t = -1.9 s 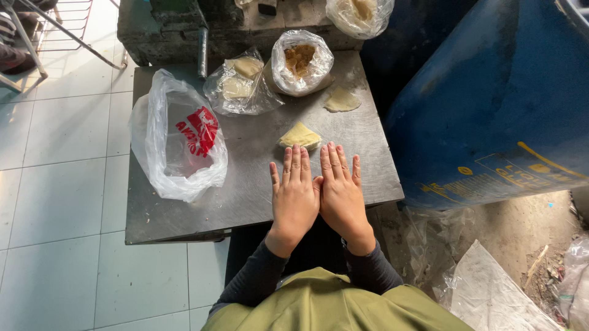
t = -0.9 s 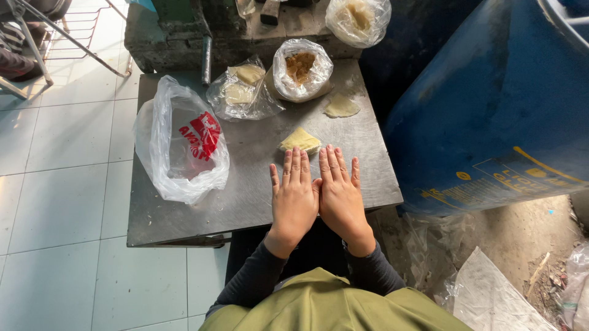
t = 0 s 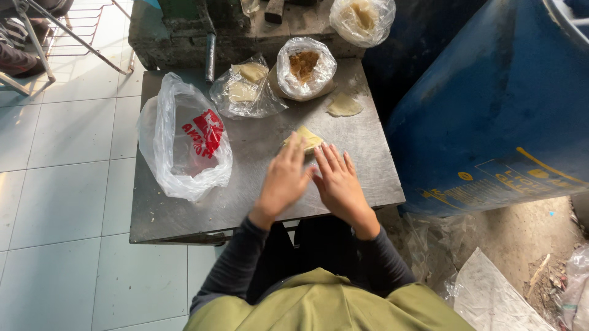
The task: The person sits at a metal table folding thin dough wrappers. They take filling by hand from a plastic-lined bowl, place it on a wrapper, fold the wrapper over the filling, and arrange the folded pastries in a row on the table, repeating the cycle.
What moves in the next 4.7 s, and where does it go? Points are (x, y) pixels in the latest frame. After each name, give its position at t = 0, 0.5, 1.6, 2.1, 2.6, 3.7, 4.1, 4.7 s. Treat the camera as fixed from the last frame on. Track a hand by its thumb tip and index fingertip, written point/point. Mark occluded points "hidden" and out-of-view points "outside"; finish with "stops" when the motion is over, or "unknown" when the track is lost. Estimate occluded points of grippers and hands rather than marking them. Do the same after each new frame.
stack of pale yellow dough wrappers: (306, 140) (301, 140) (309, 134) (309, 134) (309, 134) (309, 134) (309, 134) (306, 121)
thin dough wrapper: hidden hidden (321, 130) (340, 110) (341, 111) (340, 110) hidden hidden
thin dough wrapper: hidden hidden (305, 123) (314, 106) (319, 108) (343, 109) stops
left hand: (315, 168)/(301, 137) (302, 143)/(288, 134) (311, 124)/(308, 126) (314, 108)/(312, 109) (319, 112)/(318, 112) (336, 121)/(326, 123) (306, 134)/(290, 128) (305, 139)/(293, 140)
right hand: (316, 177)/(318, 149) (309, 142)/(314, 135) (331, 121)/(326, 120) (350, 116)/(344, 113) (345, 123)/(339, 121) (351, 111)/(352, 107) (340, 113)/(346, 107) (310, 157)/(312, 148)

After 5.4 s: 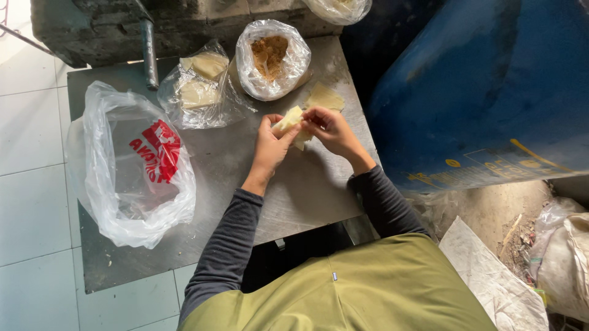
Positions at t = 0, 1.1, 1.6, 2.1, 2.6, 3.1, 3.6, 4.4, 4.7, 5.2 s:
thin dough wrapper: hidden (354, 89) (323, 101) (325, 99) (325, 99) hidden hidden hidden hidden hidden
thin dough wrapper: hidden hidden hidden hidden (307, 119) (324, 105) stops
left hand: (298, 127)/(285, 119) (284, 123)/(275, 120) (286, 122)/(277, 120) (276, 117)/(284, 119) (300, 129)/(290, 124) (285, 120)/(276, 118) (288, 120)/(281, 118) (307, 131)/(294, 120) (314, 140)/(298, 123) (311, 136)/(297, 125)
right hand: (305, 124)/(303, 120) (350, 87)/(351, 85) (326, 115)/(322, 112) (304, 138)/(306, 119) (312, 127)/(311, 120) (338, 114)/(330, 109) (324, 124)/(324, 117) (314, 128)/(311, 125) (313, 135)/(313, 134) (312, 138)/(313, 135)

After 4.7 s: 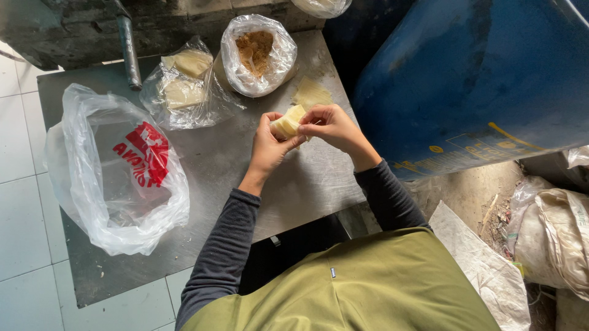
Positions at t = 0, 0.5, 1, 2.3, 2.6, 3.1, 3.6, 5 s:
stack of pale yellow dough wrappers: (288, 123) (290, 123) (288, 124) (279, 119) (285, 122) (283, 123) (276, 118) (288, 118)
left hand: (303, 134)/(285, 118) (300, 131)/(284, 120) (287, 123)/(278, 119) (276, 118)/(268, 116) (289, 125)/(277, 118) (282, 122)/(272, 118) (275, 118)/(263, 115) (293, 125)/(281, 114)
right hand: (301, 129)/(301, 128) (301, 132)/(301, 129) (309, 114)/(306, 114) (297, 127)/(305, 110) (298, 119)/(296, 118) (331, 91)/(328, 90) (326, 123)/(317, 119) (303, 124)/(304, 121)

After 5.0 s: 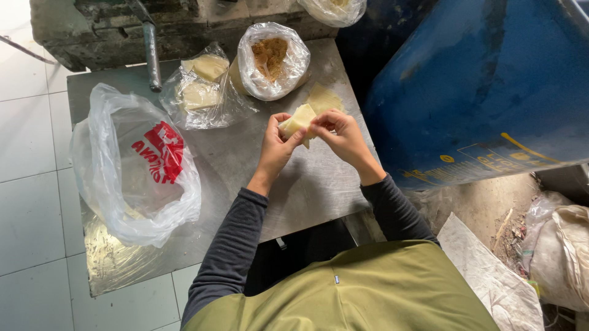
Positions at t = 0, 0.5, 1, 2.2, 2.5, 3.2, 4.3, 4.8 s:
thin dough wrapper: hidden (308, 126) (324, 114) (326, 105) (326, 105) hidden hidden hidden
thin dough wrapper: hidden hidden hidden hidden hidden (341, 109) (327, 111) (327, 111)
left hand: (303, 129)/(292, 119) (301, 129)/(290, 124) (284, 120)/(275, 119) (289, 121)/(294, 121) (299, 123)/(296, 120) (294, 125)/(286, 121) (280, 117)/(291, 118) (310, 138)/(301, 122)
right hand: (313, 129)/(314, 127) (312, 129)/(310, 122) (332, 122)/(330, 121) (303, 137)/(306, 131) (309, 134)/(309, 127) (352, 100)/(347, 97) (324, 136)/(331, 121) (317, 133)/(315, 129)

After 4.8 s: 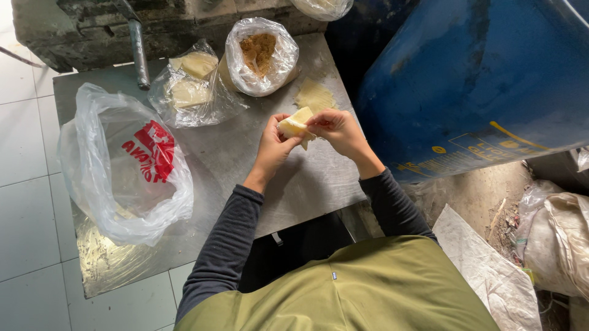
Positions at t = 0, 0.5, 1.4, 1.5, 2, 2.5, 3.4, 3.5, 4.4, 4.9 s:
stack of pale yellow dough wrappers: (296, 124) (293, 128) (281, 119) (282, 119) (299, 125) (298, 126) (298, 130) (299, 130) (286, 120) (300, 130)
thin dough wrapper: hidden (301, 124) (320, 121) (321, 120) (320, 109) hidden hidden hidden hidden hidden
thin dough wrapper: hidden hidden hidden hidden hidden hidden (303, 125) (303, 125) (324, 125) (325, 123)
left hand: (303, 133)/(293, 118) (302, 129)/(289, 122) (277, 116)/(270, 117) (277, 116)/(271, 116) (275, 116)/(288, 119) (303, 133)/(297, 121) (306, 135)/(297, 123) (303, 131)/(296, 122) (281, 120)/(276, 116) (297, 129)/(290, 123)
right hand: (310, 128)/(308, 124) (302, 135)/(305, 130) (331, 133)/(326, 131) (332, 131)/(327, 129) (310, 143)/(313, 124) (308, 139)/(309, 132) (310, 131)/(310, 127) (308, 133)/(309, 131) (336, 136)/(328, 134) (309, 145)/(315, 125)

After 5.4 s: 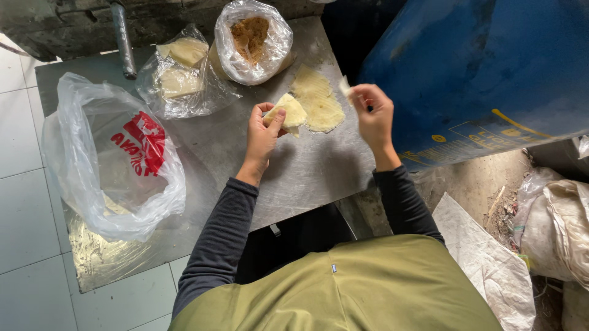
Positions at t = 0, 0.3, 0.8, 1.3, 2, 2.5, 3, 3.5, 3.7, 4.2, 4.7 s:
stack of pale yellow dough wrappers: (286, 112) (286, 113) (285, 113) (295, 122) (284, 124) (269, 113) (263, 112) (278, 101) (284, 105) (291, 111) (275, 104)
torn piece of dough wrapper: (345, 88) (326, 131) (350, 96) (333, 107) (304, 127) (304, 127) (304, 127) hidden hidden hidden hidden
small dough scrap: hidden hidden hidden hidden hidden (353, 60) (323, 128) hidden hidden hidden hidden
thin dough wrapper: hidden hidden hidden hidden hidden hidden hidden hidden (293, 106) (306, 111) (324, 114)
left hand: (282, 110)/(277, 108) (282, 112)/(276, 109) (282, 110)/(276, 108) (292, 119)/(289, 109) (284, 106)/(288, 112) (263, 101)/(268, 103) (254, 99)/(259, 101) (255, 102)/(271, 92) (292, 113)/(285, 96) (303, 120)/(295, 106) (277, 109)/(273, 98)
right hand: (351, 94)/(349, 93) (331, 129)/(328, 130) (363, 99)/(357, 94) (337, 106)/(335, 103) (298, 114)/(301, 110) (351, 63)/(356, 51) (316, 131)/(320, 123) (285, 117)/(287, 101) (300, 111)/(296, 107) (308, 108)/(306, 107) (342, 111)/(338, 108)

